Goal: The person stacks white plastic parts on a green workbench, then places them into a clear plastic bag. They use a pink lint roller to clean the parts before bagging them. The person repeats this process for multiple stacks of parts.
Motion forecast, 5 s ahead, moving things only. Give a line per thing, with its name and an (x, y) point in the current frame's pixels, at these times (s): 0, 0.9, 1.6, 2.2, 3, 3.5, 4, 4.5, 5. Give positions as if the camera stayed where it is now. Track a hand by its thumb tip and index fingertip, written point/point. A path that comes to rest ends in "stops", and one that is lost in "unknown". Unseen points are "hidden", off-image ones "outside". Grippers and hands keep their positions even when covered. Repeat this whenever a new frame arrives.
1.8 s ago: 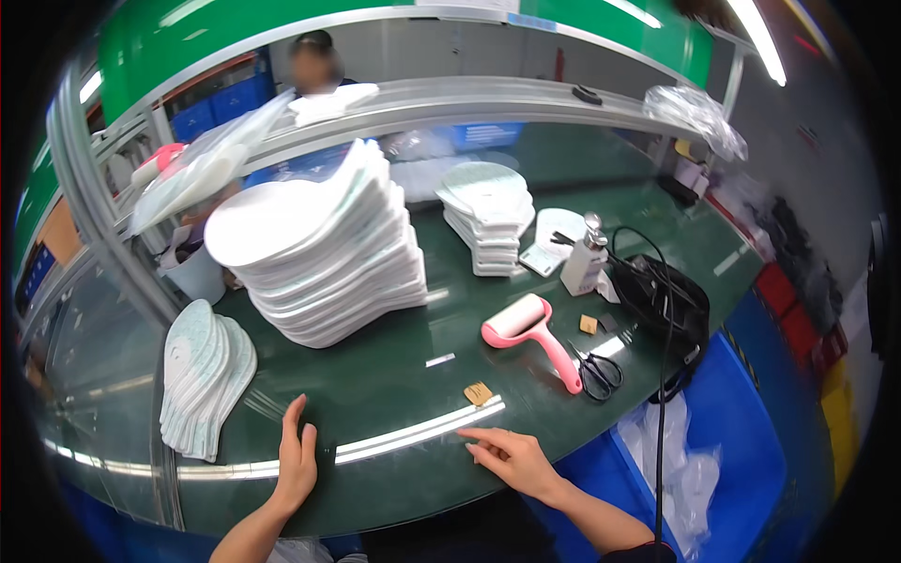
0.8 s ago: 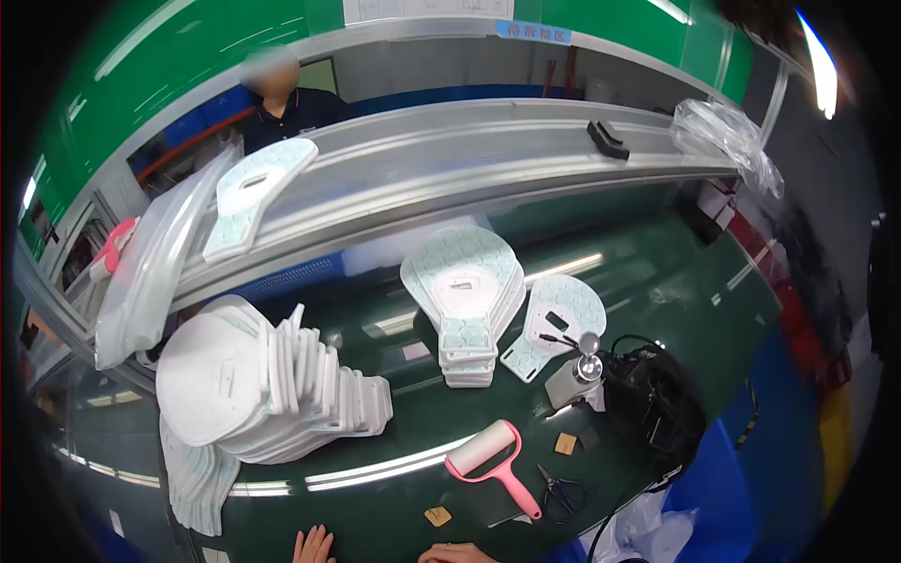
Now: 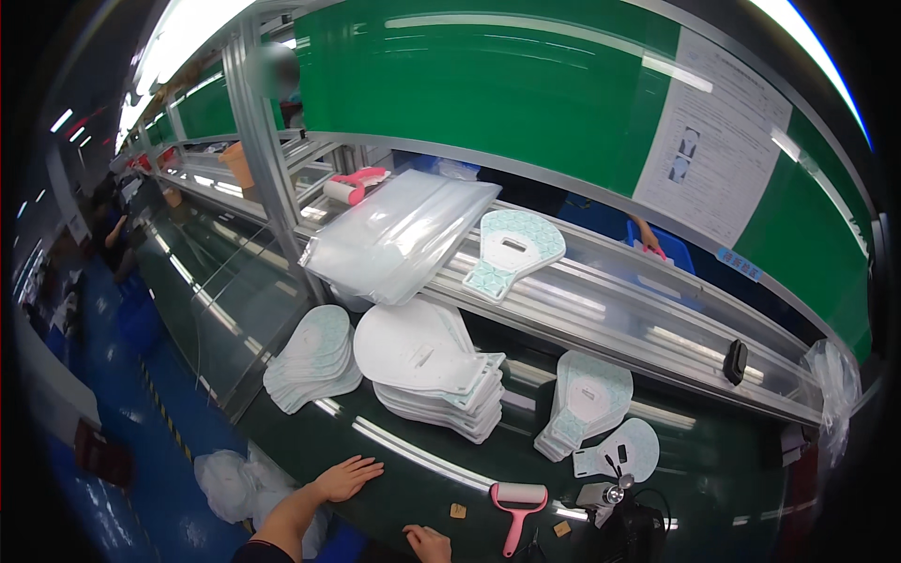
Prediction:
clear plastic bag: hidden hidden hidden hidden (386, 232) (467, 269) (369, 328) (228, 390) (266, 442)
left hand: (364, 484)/(382, 471) (368, 483)/(387, 468) (376, 501)/(385, 478) (329, 354)/(321, 320) (401, 237)/(399, 231) (458, 367)/(476, 345) (279, 391)/(285, 374) (197, 476)/(206, 471) (327, 482)/(369, 487)
right hand: (410, 535)/(409, 530) (410, 535)/(407, 532) (419, 528)/(413, 526) (426, 504)/(412, 502) (423, 481)/(411, 474) (497, 319)/(485, 308) (352, 446)/(344, 417) (272, 494)/(265, 476) (320, 504)/(301, 495)

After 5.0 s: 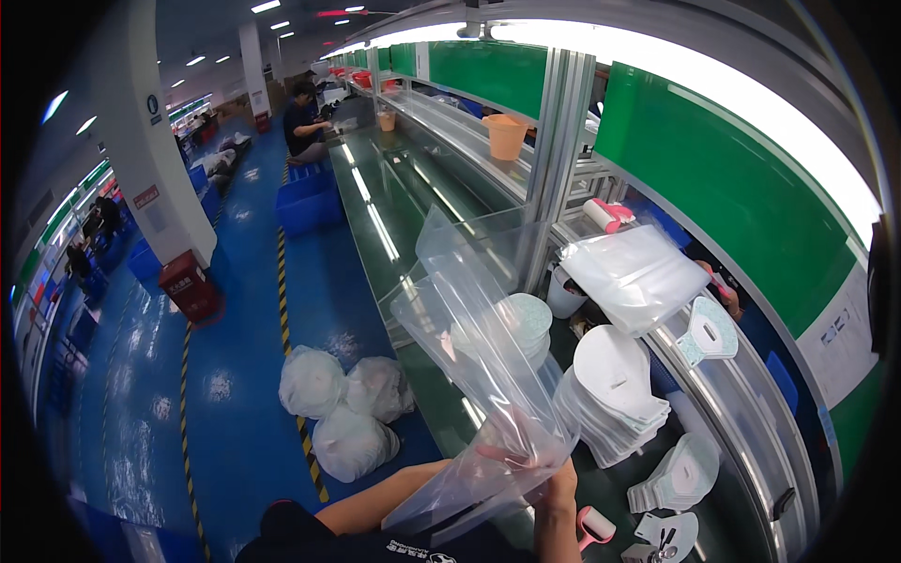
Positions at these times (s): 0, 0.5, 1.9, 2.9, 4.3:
clear plastic bag: (479, 387) (482, 414) (425, 424) (507, 434) (507, 434)
left hand: (488, 440)/(515, 461) (409, 412)/(435, 415) (376, 345)/(386, 360) (532, 512)/(537, 508) (507, 484)/(510, 477)
right hand: (543, 458)/(521, 445) (555, 452)/(534, 431) (510, 481)/(507, 490) (469, 430)/(469, 420) (499, 481)/(503, 468)

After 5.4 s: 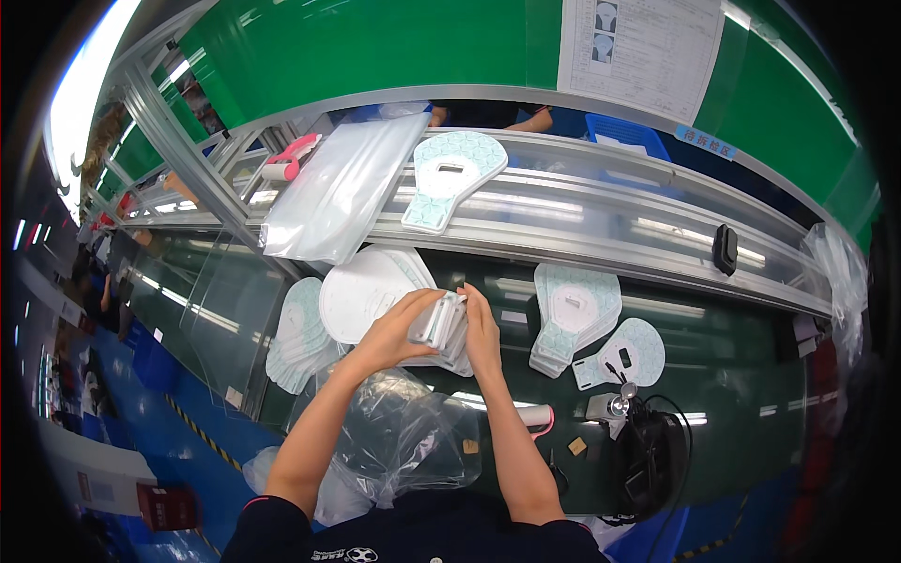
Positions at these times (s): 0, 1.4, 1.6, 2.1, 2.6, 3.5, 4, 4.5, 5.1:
left hand: (436, 353)/(442, 292) (397, 308)/(401, 315) (394, 307)/(400, 316) (401, 314)/(403, 313) (387, 308)/(381, 298) (421, 321)/(429, 302) (429, 323)/(434, 307) (425, 320)/(432, 296) (441, 318)/(437, 301)
right hand: (476, 298)/(466, 289) (422, 347)/(455, 296) (419, 348)/(452, 296) (424, 349)/(454, 298) (430, 347)/(461, 297) stops

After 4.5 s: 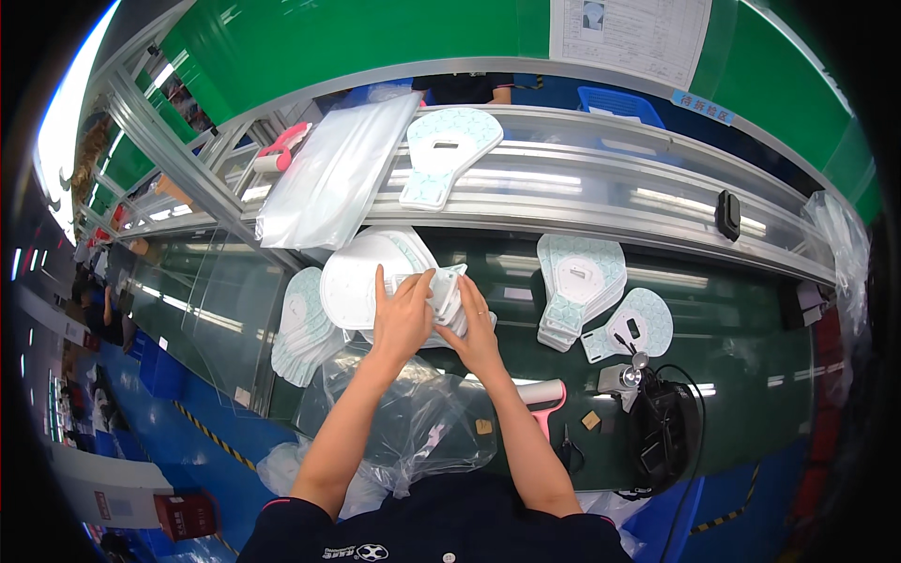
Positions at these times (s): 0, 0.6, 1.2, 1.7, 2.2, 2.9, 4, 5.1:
left hand: (429, 300)/(434, 274) (445, 296)/(440, 279) (435, 292)/(438, 280) (436, 303)/(445, 286) (441, 305)/(448, 291) (434, 306)/(445, 285) (445, 322)/(444, 306) (447, 311)/(457, 270)

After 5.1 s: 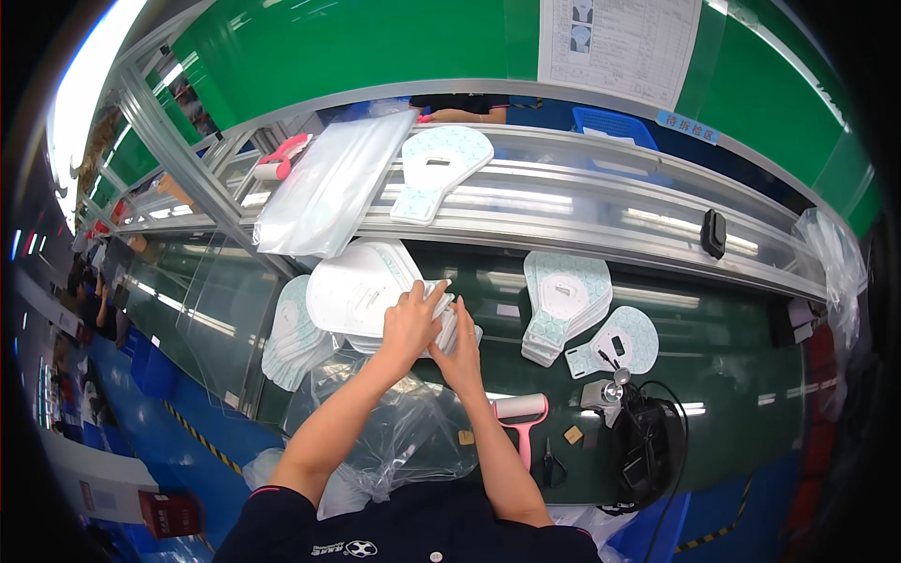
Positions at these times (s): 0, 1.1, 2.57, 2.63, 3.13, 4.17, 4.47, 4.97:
stack of white plastic parts: (373, 291) (351, 317) (405, 443) (411, 440) (421, 451) (440, 450) (442, 453) (456, 453)
left hand: (432, 322)/(443, 283) (397, 396)/(417, 371) (320, 411)/(291, 338) (337, 395)/(292, 338) (343, 429)/(267, 355) (383, 458)/(296, 389) (368, 461)/(312, 445) (416, 516)/(366, 525)
right hand: (430, 340)/(463, 299) (396, 290)/(371, 294) (501, 361)/(509, 286) (516, 360)/(512, 293) (579, 368)/(563, 302) (579, 356)/(547, 326) (568, 357)/(532, 322) (567, 366)/(544, 335)

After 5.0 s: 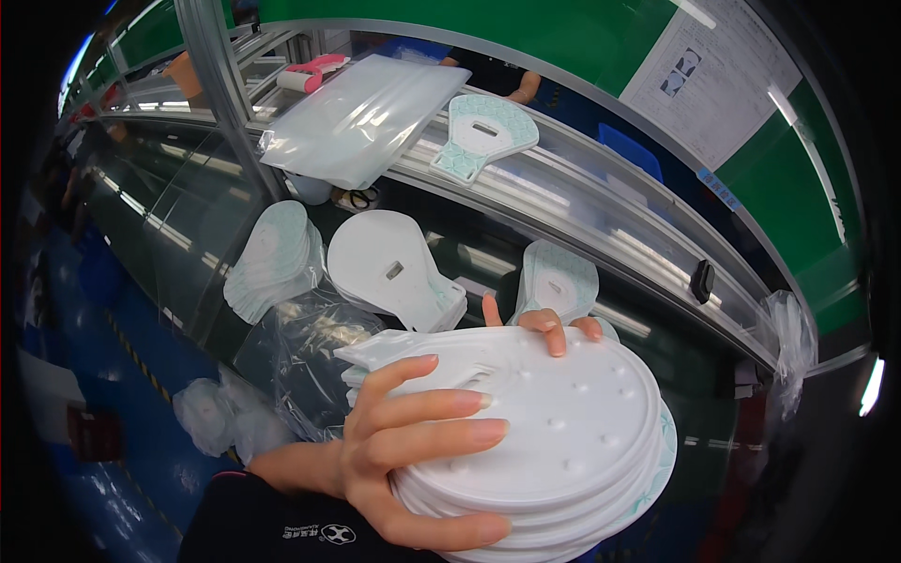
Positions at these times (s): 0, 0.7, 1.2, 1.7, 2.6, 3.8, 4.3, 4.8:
stack of white plastic parts: (528, 434) (529, 438) (547, 421) (565, 432) (559, 433) (530, 408) (514, 388) (526, 411)
left hand: (503, 500)/(498, 520) (490, 490)/(439, 488) (446, 482)/(467, 435) (462, 491)/(471, 450) (477, 522)/(485, 461) (404, 352)/(432, 353) (401, 381)/(431, 350) (458, 480)/(463, 380)
right hand: (606, 363)/(603, 332) (613, 370)/(610, 344) (622, 373)/(622, 343) (636, 384)/(641, 351) (632, 378)/(639, 344) (610, 370)/(608, 362) (586, 358)/(585, 360) (620, 386)/(626, 367)

